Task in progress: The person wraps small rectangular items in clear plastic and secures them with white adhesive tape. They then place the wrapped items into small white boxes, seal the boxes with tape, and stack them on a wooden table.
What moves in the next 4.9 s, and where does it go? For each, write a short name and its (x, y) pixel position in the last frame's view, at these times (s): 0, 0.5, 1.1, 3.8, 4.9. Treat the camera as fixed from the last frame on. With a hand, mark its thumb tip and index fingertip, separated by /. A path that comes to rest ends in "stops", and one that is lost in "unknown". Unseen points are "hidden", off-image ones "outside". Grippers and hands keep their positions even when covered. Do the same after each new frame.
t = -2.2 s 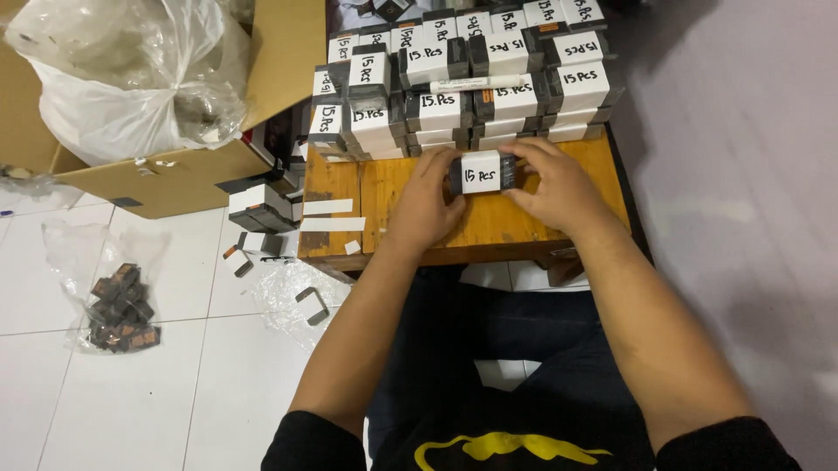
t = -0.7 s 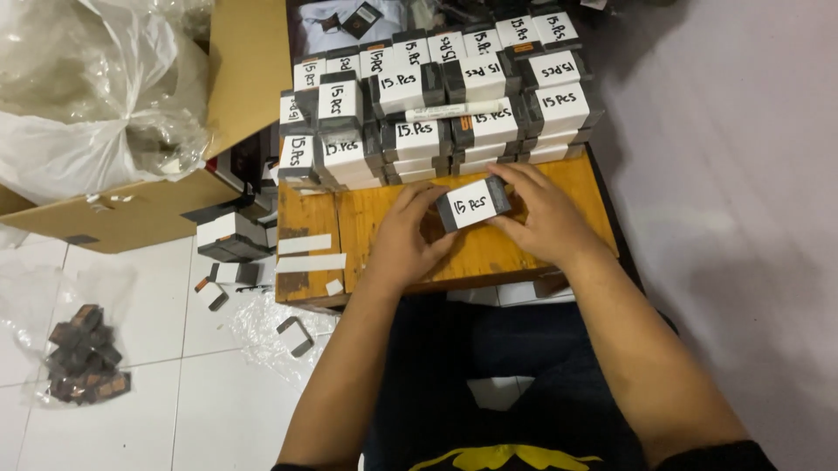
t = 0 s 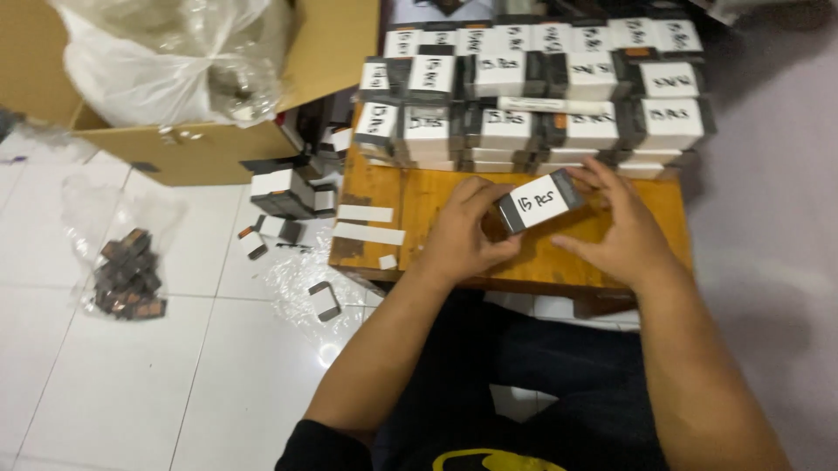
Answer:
dark card bundle with white band marked 15 Pcs: (538, 201) (358, 108) (376, 103) (378, 110) (378, 110)
dark card bundle with plain white taped band: (276, 187) (276, 187) (276, 187) (276, 187) (257, 178)
left hand: (520, 237)/(512, 188) (372, 133)/(336, 122) (356, 121)/(352, 98) (294, 220)/(261, 195) (251, 191)/(242, 188)
right hand: (552, 244)/(583, 158) (568, 223)/(572, 177) (567, 215)/(567, 179) (582, 223)/(584, 207) (574, 219)/(573, 205)

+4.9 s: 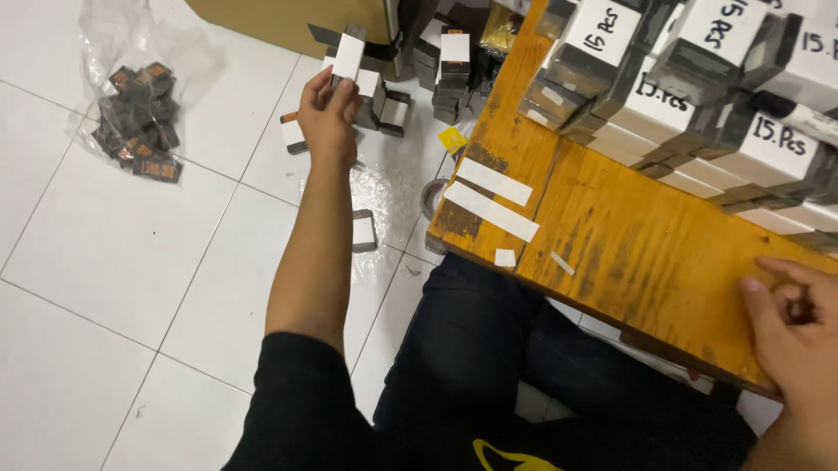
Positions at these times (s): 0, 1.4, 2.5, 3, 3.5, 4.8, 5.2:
dark card bundle with plain white taped band: (347, 59) outside outside outside outside outside outside
left hand: (346, 79)/(332, 69) outside outside outside outside outside outside
right hand: (752, 278)/(760, 261) (808, 328)/outside (820, 345)/outside outside outside outside outside

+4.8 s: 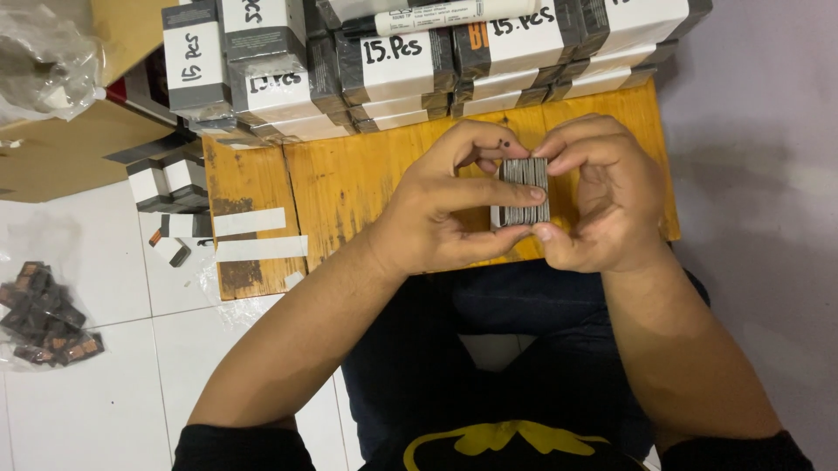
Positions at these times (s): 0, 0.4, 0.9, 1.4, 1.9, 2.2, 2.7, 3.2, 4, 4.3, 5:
dark card bundle with plain white taped band: (521, 192) (521, 192) (522, 191) (523, 192) (525, 192) (525, 192) (526, 193) (526, 193) (525, 192) (525, 192) (474, 178)
left hand: (533, 234)/(537, 198) (532, 229)/(537, 199) (529, 230)/(537, 199) (530, 230)/(538, 199) (525, 236)/(540, 201) (526, 229)/(541, 200) (527, 232)/(542, 200) (525, 231)/(536, 199) (521, 230)/(524, 201) (522, 233)/(524, 201) (491, 215)/(455, 161)
right hand: (534, 219)/(558, 167) (531, 225)/(547, 173) (530, 222)/(556, 169) (528, 224)/(545, 179) (524, 227)/(550, 178) (527, 224)/(550, 173) (525, 226)/(553, 160) (523, 224)/(558, 161) (521, 223)/(555, 161) (523, 222)/(553, 162) (492, 265)/(510, 113)

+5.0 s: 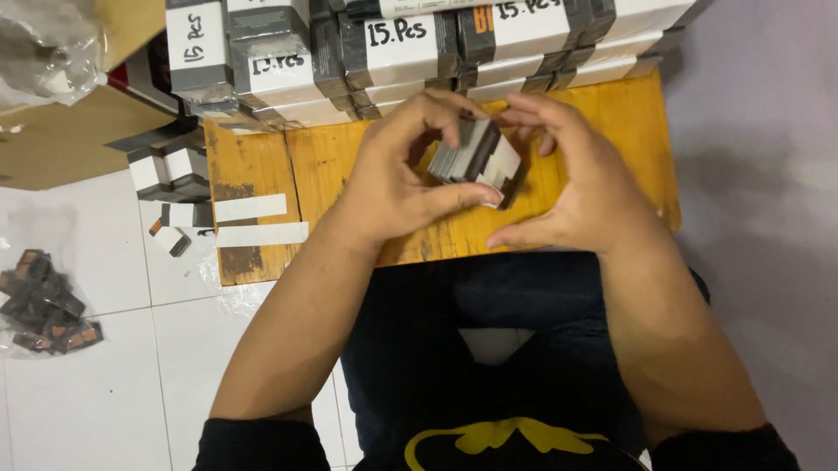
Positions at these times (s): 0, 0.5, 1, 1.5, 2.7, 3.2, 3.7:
dark card bundle with plain white taped band: (477, 160) (486, 179) (482, 187) (477, 191) (468, 202) (468, 193) (482, 171)
left hand: (493, 198)/(458, 143) (480, 211)/(471, 164) (481, 222)/(475, 174) (474, 215)/(477, 158) (466, 210)/(467, 156) (466, 210)/(467, 148) (473, 209)/(474, 143)
right hand: (493, 251)/(514, 97) (488, 200)/(500, 164) (486, 209)/(498, 183) (476, 220)/(479, 154) (477, 214)/(480, 151) (488, 202)/(484, 154) (478, 214)/(492, 130)

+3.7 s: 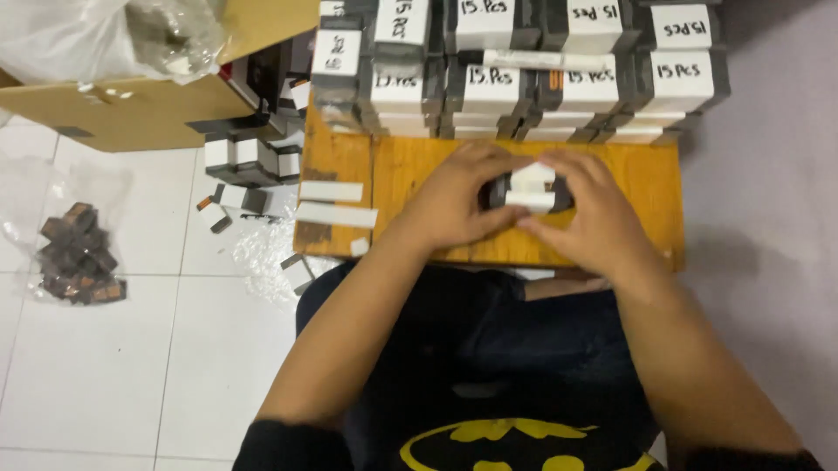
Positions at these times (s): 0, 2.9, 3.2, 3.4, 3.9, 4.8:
right hand: (522, 226)/(541, 160) (515, 216)/(531, 132) (519, 215)/(533, 137) (521, 215)/(534, 142) (521, 213)/(531, 157) (527, 206)/(540, 166)

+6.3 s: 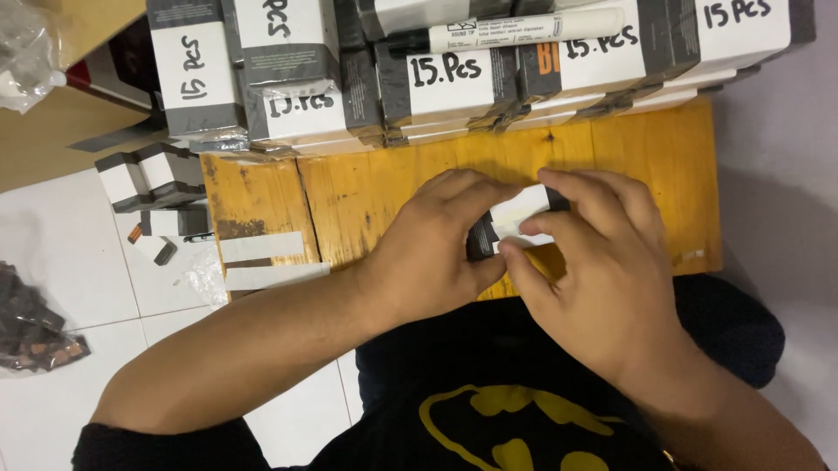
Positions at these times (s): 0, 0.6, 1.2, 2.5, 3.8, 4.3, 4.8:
left hand: (516, 252)/(524, 188) (517, 267)/(525, 210) (492, 238)/(515, 236) (482, 302)/(509, 215) (459, 296)/(458, 213) (497, 294)/(503, 233) (509, 266)/(511, 237)
right hand: (507, 237)/(529, 227) (535, 248)/(538, 228) (531, 263)/(537, 249) (496, 281)/(523, 264) (554, 305)/(573, 199) (512, 261)/(530, 252) (512, 265)/(532, 250)

